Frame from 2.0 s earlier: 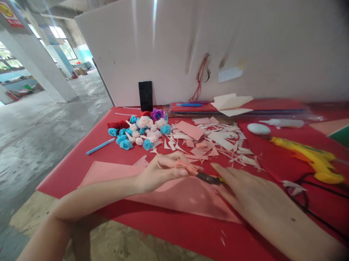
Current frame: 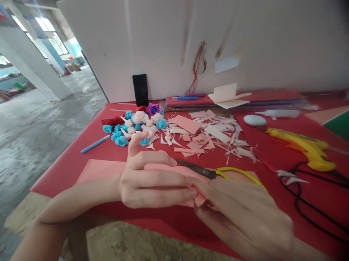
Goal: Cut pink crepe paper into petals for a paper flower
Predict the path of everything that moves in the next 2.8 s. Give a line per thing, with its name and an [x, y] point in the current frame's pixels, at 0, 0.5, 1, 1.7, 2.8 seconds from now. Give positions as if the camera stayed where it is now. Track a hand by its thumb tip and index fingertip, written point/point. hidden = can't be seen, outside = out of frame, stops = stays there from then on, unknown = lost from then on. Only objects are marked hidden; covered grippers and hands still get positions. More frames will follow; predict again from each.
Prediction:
folded pink crepe paper: [198, 196] [202, 204] [200, 200] [198, 193] [185, 183]
scissors with yellow and red handles: [214, 174] [214, 174] [214, 174] [214, 174] [225, 178]
right hand: [204, 191]/[194, 191] [205, 196]/[192, 196] [209, 203]/[192, 192] [208, 191]/[201, 204] [215, 172]/[209, 172]

